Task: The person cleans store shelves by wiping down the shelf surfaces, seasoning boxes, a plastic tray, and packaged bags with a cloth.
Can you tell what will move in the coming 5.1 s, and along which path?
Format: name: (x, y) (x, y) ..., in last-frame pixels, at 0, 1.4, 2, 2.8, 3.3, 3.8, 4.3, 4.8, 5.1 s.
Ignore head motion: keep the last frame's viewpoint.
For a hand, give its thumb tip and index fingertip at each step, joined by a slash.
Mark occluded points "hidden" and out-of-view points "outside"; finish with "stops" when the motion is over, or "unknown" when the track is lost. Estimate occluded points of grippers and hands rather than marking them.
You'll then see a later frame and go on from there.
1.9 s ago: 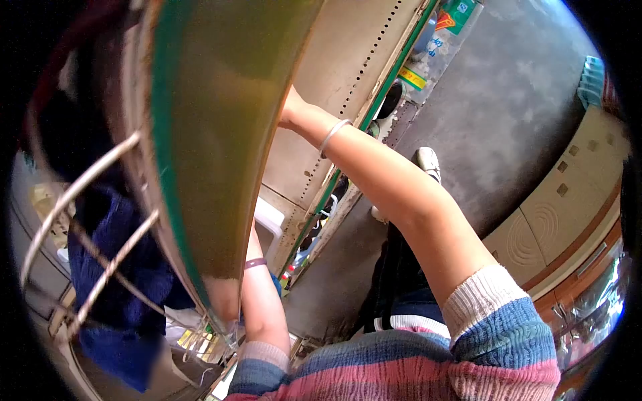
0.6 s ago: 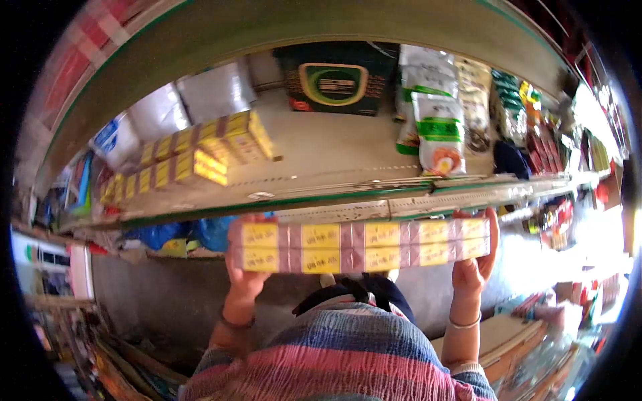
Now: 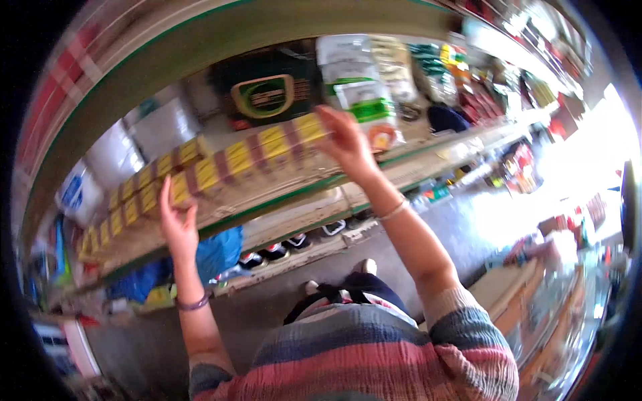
long pack of yellow seasoning boxes: (249, 158) (262, 165) stops
dark blue cloth: (447, 119) (435, 218) (351, 174) (387, 137) (361, 141) (344, 188) (416, 160) (341, 184) (378, 221)
left hand: (192, 205)/(167, 180) (525, 255)/(518, 251) (390, 297)/(398, 307) (385, 261)/(395, 263) (390, 248)/(398, 251) (397, 240)/(399, 241) (400, 247)/(402, 247) (399, 250)/(402, 251) (398, 240)/(401, 239)
right hand: (316, 146)/(323, 108) (441, 194)/(429, 190) (359, 181)/(354, 168) (377, 133)/(383, 128) (371, 147)/(370, 143) (350, 194)/(341, 188) (415, 168)/(411, 161) (338, 172)/(335, 167) (388, 215)/(376, 217)

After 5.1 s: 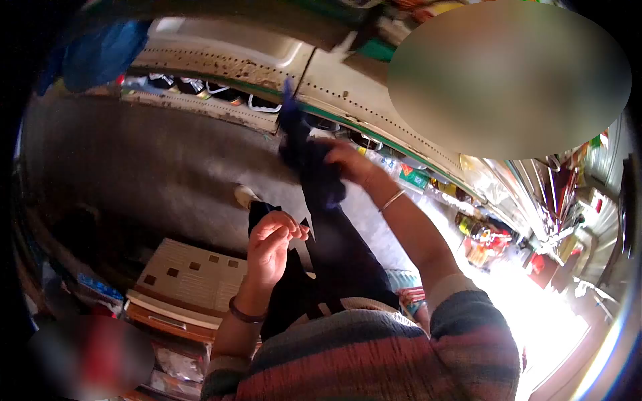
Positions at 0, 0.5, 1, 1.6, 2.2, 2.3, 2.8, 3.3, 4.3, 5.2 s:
dark blue cloth: (309, 152) (393, 154) (272, 108) (241, 210) (307, 147) (316, 136) (329, 135) (333, 128) (325, 131) (344, 134)
left hand: (283, 227)/(292, 230) (305, 229)/(309, 230) (268, 240)/(273, 240) (227, 210)/(237, 199) (315, 145)/(310, 141) (327, 135)/(321, 132) (335, 115)/(334, 120) (331, 115)/(332, 120) (329, 115)/(327, 118) (364, 133)/(355, 133)
right hand: (327, 160)/(311, 145) (400, 151)/(398, 146) (277, 106)/(281, 98) (336, 154)/(341, 150) (360, 132)/(357, 141) (361, 132)/(357, 142) (355, 130)/(348, 137) (318, 143)/(320, 147) (368, 139)/(366, 143) (370, 208)/(363, 208)

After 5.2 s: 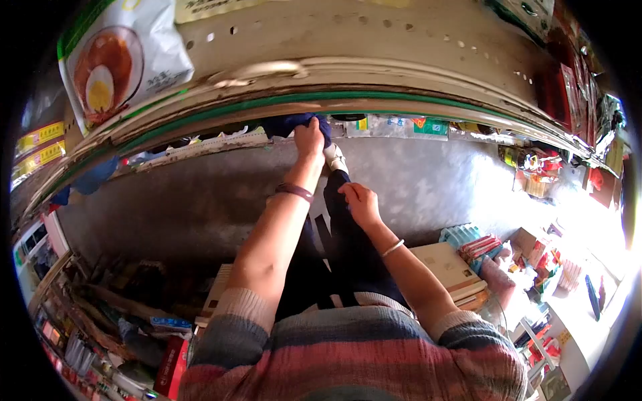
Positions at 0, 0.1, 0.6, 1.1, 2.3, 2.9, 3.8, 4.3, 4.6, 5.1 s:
dark blue cloth: (299, 126) (314, 126) (362, 195) (472, 247) (575, 244) (569, 274) (548, 307) (523, 339) (511, 349) (495, 365)
left hand: (315, 116)/(311, 119) (328, 114)/(326, 118) (365, 194)/(371, 192) (473, 256)/(472, 241) (573, 250)/(572, 248) (569, 277)/(567, 276) (549, 307)/(546, 307) (525, 339)/(522, 339) (512, 349)/(510, 349) (496, 366)/(493, 366)
right hand: (347, 189)/(343, 190) (364, 188)/(359, 190) (444, 227)/(433, 225) (498, 261)/(493, 252) (572, 254)/(572, 251) (567, 280)/(567, 279) (548, 308)/(548, 307) (523, 340)/(523, 339) (511, 350)/(511, 349) (494, 366)/(494, 366)

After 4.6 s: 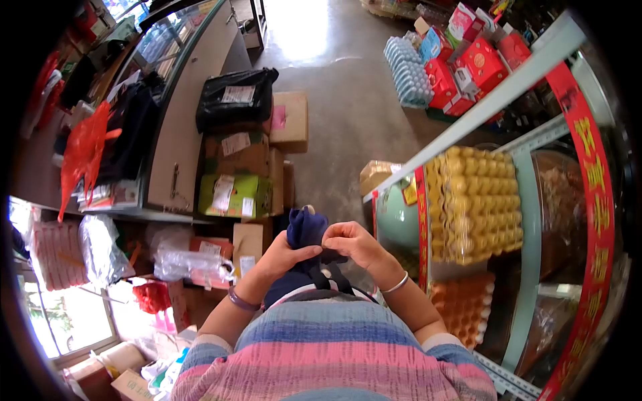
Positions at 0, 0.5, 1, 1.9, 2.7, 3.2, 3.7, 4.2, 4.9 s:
dark blue cloth: (307, 230) (294, 69) (300, 26) outside outside outside outside outside outside
left hand: (320, 249)/(321, 237) (302, 71)/(306, 71) (307, 23)/(307, 27) outside outside outside outside outside outside/(177, 0)
right hand: (327, 243)/(325, 244) (310, 72)/(309, 75) (311, 24)/(310, 25) outside outside outside outside outside/(171, 1) outside/(172, 0)

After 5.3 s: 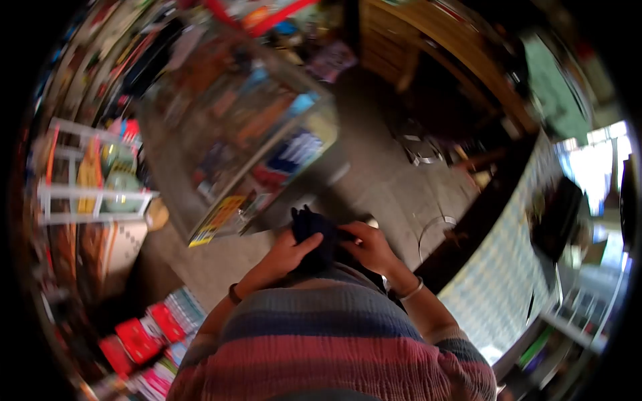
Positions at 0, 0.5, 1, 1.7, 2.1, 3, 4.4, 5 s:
dark blue cloth: (315, 236) (161, 293) (134, 298) (103, 239) (92, 223) (89, 161) (95, 91) (97, 81)
left hand: (319, 236)/(325, 231) (160, 296)/(159, 285) (132, 306)/(131, 300) (101, 246)/(102, 242) (90, 233)/(92, 232) (85, 169)/(88, 166) (95, 85)/(95, 87) (97, 82)/(97, 80)
right hand: (341, 245)/(339, 228) (168, 284)/(167, 279) (143, 276)/(143, 275) (102, 228)/(105, 230) (90, 208)/(92, 209) (89, 153)/(90, 155) (97, 91)/(98, 90) (98, 82)/(98, 82)

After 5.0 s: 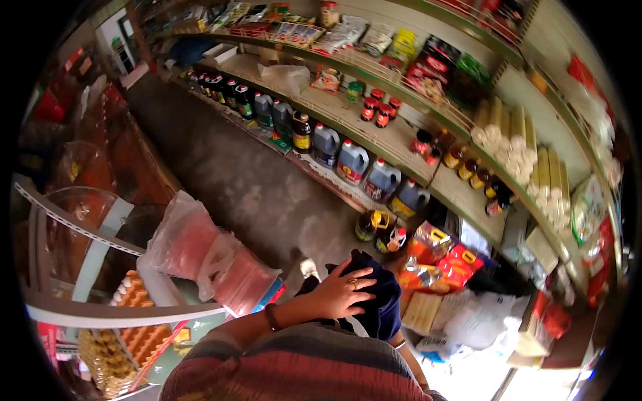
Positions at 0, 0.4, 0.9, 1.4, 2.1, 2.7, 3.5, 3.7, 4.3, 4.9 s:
dark blue cloth: (371, 291) (300, 161) (260, 88) (242, 62) (178, 69) (178, 53) (189, 13) (194, 19) (185, 21) (193, 21)
left hand: (362, 313)/(373, 297) (293, 147)/(312, 140) (250, 113)/(240, 101) (236, 82)/(236, 77) (170, 75)/(173, 77) (172, 58)/(169, 61) (187, 25)/(184, 20) (188, 25)/(188, 21) stops
right hand: (364, 300)/(369, 277) (307, 177)/(301, 170) (252, 89)/(247, 82) (235, 65)/(231, 62) (170, 68)/(166, 67) (172, 54)/(170, 53) (189, 15)/(190, 11) (194, 20)/(195, 17) (184, 23)/(184, 19) (194, 21)/(196, 16)

